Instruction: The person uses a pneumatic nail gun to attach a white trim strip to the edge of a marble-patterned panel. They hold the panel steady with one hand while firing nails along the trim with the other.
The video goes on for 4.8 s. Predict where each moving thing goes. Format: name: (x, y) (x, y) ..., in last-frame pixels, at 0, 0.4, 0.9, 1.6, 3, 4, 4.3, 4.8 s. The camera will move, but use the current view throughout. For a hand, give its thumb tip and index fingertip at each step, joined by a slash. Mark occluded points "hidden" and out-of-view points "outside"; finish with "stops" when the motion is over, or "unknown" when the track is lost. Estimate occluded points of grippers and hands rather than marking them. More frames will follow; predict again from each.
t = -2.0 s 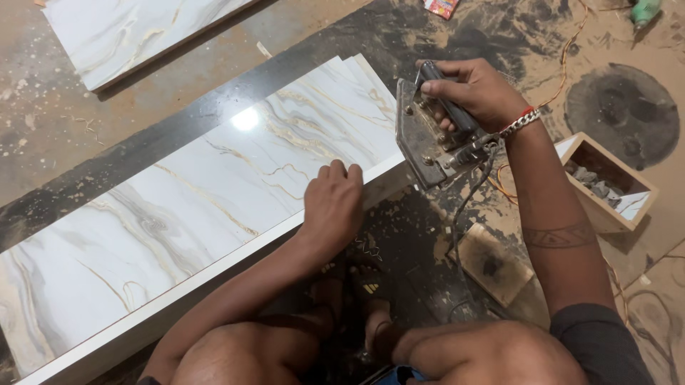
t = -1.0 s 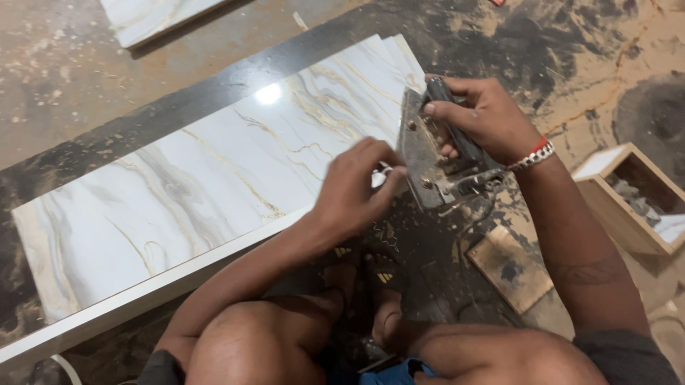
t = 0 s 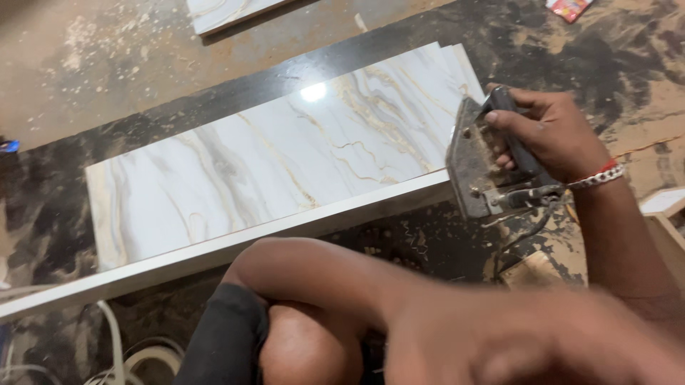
old metal clothes iron with black handle: (490, 160) (515, 153) (532, 149) (525, 161) (520, 171) (590, 168) (574, 178) (475, 216)
long board with white edge trim: (262, 231) (307, 219) (312, 220) (301, 231) (301, 236) (312, 238) (303, 249) (291, 261)
right hand: (492, 116)/(483, 104) (516, 112)/(506, 107) (534, 105)/(521, 107) (528, 117)/(517, 91) (521, 128)/(512, 107) (623, 119)/(623, 144) (599, 124)/(598, 146) (475, 173)/(465, 148)

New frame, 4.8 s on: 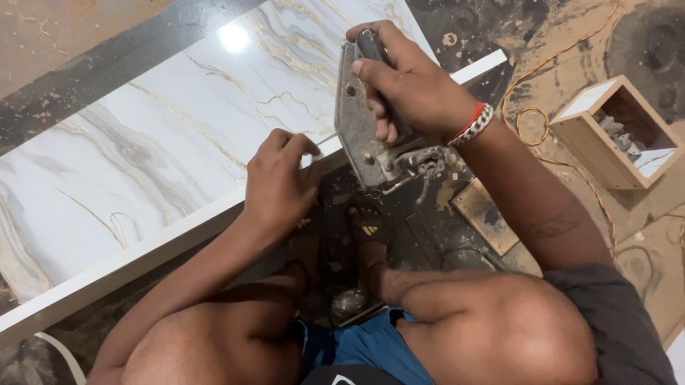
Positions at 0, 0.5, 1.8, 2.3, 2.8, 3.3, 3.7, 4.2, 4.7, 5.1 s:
old metal clothes iron with black handle: (375, 118) (494, 58) (420, 89) (409, 88) (333, 149) (456, 71) (346, 133) (323, 153) (314, 152) (336, 123)
long board with white edge trim: (201, 217) (185, 225) (146, 248) (132, 256) (141, 264) (137, 264) (139, 264) (136, 269) (125, 268) (114, 263)
left hand: (314, 164)/(315, 151) (307, 162)/(309, 157) (284, 177)/(280, 176) (276, 183)/(275, 178) (276, 198)/(269, 194) (277, 196)/(276, 187) (278, 197)/(273, 189) (282, 189)/(273, 189) (285, 193)/(265, 178) (275, 186)/(253, 171)
right hand: (361, 65)/(348, 38) outside/(521, 11) (425, 21)/outside (414, 20)/(403, 3) (313, 91)/(299, 66) outside (332, 75)/(322, 49) (301, 94)/(294, 66) (290, 89)/(281, 64) (317, 52)/(305, 23)

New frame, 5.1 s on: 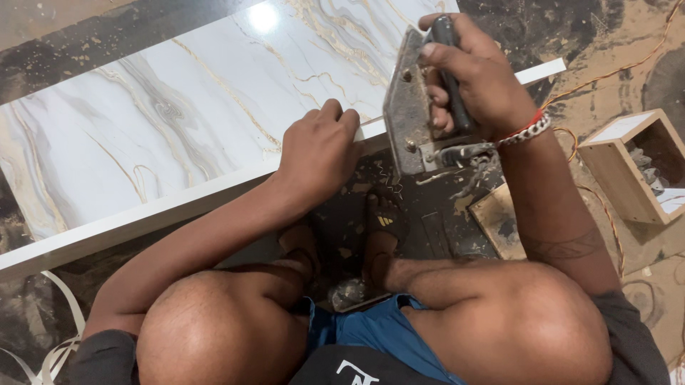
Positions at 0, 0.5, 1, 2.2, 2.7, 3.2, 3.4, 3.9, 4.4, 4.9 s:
old metal clothes iron with black handle: (424, 105) (500, 75) (483, 86) (513, 76) (390, 118) (488, 84) (526, 74) (407, 112) (388, 116) (383, 115)
left hand: (356, 148)/(342, 133) (362, 132)/(346, 118) (348, 146)/(341, 147) (351, 147)/(346, 146) (342, 150)/(340, 145) (338, 149)/(337, 147) (340, 150)/(339, 146) (344, 154)/(343, 146) (342, 149)/(341, 145) (338, 144)/(337, 140)
right hand: (429, 50)/(419, 27) (531, 4)/(532, 39) (500, 26)/(502, 40) (552, 10)/(549, 28) (388, 67)/(376, 49) (517, 25)/(509, 40) (570, 3)/(565, 43) (413, 58)/(403, 39) (389, 68)/(377, 48) (381, 62)/(370, 45)

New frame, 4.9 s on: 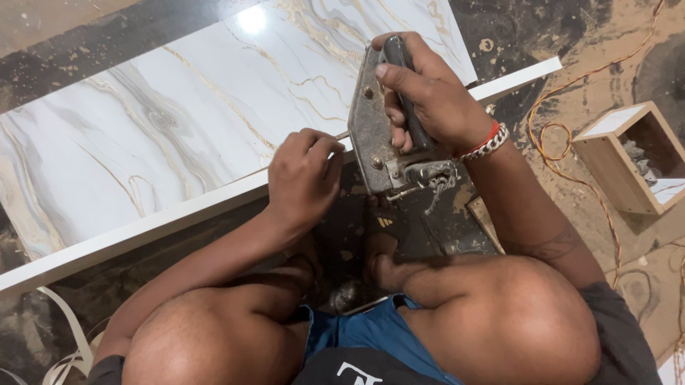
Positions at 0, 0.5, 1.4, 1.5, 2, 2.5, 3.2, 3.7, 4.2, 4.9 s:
old metal clothes iron with black handle: (387, 123) (414, 111) (473, 94) (447, 102) (406, 124) (510, 90) (358, 144) (471, 98) (393, 124) (358, 131)
long board with white edge trim: (216, 198) (220, 195) (218, 202) (219, 200) (225, 201) (229, 203) (219, 204) (225, 201) (227, 198) (227, 192)
left hand: (340, 153)/(338, 149) (336, 151)/(329, 144) (322, 161)/(322, 157) (319, 162)/(324, 157) (320, 162)/(319, 164) (328, 165)/(323, 166) (302, 179)/(299, 173) (310, 176)/(309, 168) (318, 167)/(311, 167) (323, 158)/(319, 156)
right hand: (385, 68)/(371, 49) (421, 56)/(407, 35) (499, 32)/(501, 59) (465, 41)/(460, 48) (412, 68)/(402, 53) (553, 26)/(555, 60) (353, 99)/(344, 76) (500, 43)/(492, 41) (400, 76)/(393, 57) (353, 89)/(348, 71)

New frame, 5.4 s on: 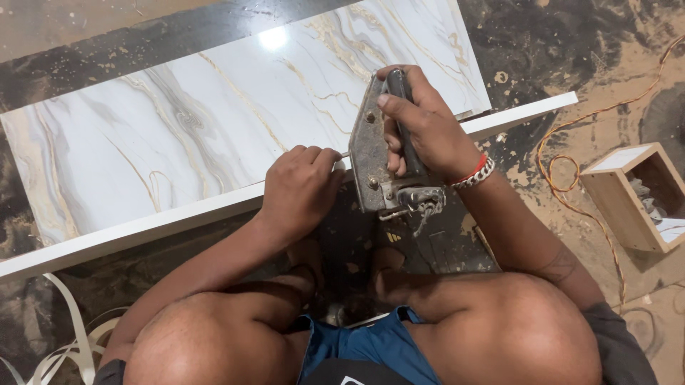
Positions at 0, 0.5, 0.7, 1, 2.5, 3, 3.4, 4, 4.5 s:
old metal clothes iron with black handle: (385, 148) (383, 146) (382, 146) (383, 144) (389, 144) (468, 119) (497, 106) (386, 137) (385, 131)
long board with white edge trim: (230, 199) (230, 198) (230, 197) (233, 195) (230, 198) (225, 198) (228, 195) (225, 188) (231, 176)
left hand: (341, 169)/(334, 164) (338, 171)/(332, 162) (339, 172)/(332, 159) (337, 168)/(333, 156) (339, 175)/(332, 155) (343, 170)/(330, 153) (329, 172)/(325, 159) (336, 170)/(330, 154) (340, 152)/(332, 146)
right hand: (384, 97)/(377, 80) (379, 96)/(372, 81) (378, 96)/(371, 81) (380, 94)/(373, 80) (392, 94)/(384, 77) (493, 63)/(481, 48) (528, 47)/(513, 31) (388, 88)/(379, 70) (390, 74)/(377, 58)

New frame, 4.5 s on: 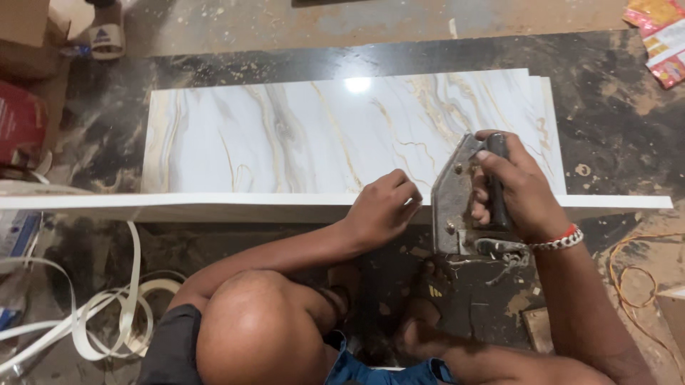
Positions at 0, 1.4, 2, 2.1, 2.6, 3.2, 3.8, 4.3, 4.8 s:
old metal clothes iron with black handle: (467, 201) (468, 205) (537, 202) (551, 200) (562, 199) (473, 202) (531, 202) (579, 198) (485, 199)
left hand: (418, 206)/(413, 199) (419, 213)/(419, 197) (425, 211)/(414, 197) (428, 212)/(421, 195) (415, 212)/(411, 204) (418, 214)/(411, 204) (434, 221)/(429, 203) (436, 209)/(435, 204) (421, 212)/(417, 196)
right hand: (486, 156)/(476, 140) (479, 163)/(471, 146) (573, 158)/(566, 148) (590, 159)/(581, 147) (598, 156)/(584, 141) (487, 156)/(479, 142) (567, 161)/(555, 145) (619, 158)/(606, 144) (503, 155)/(495, 142)

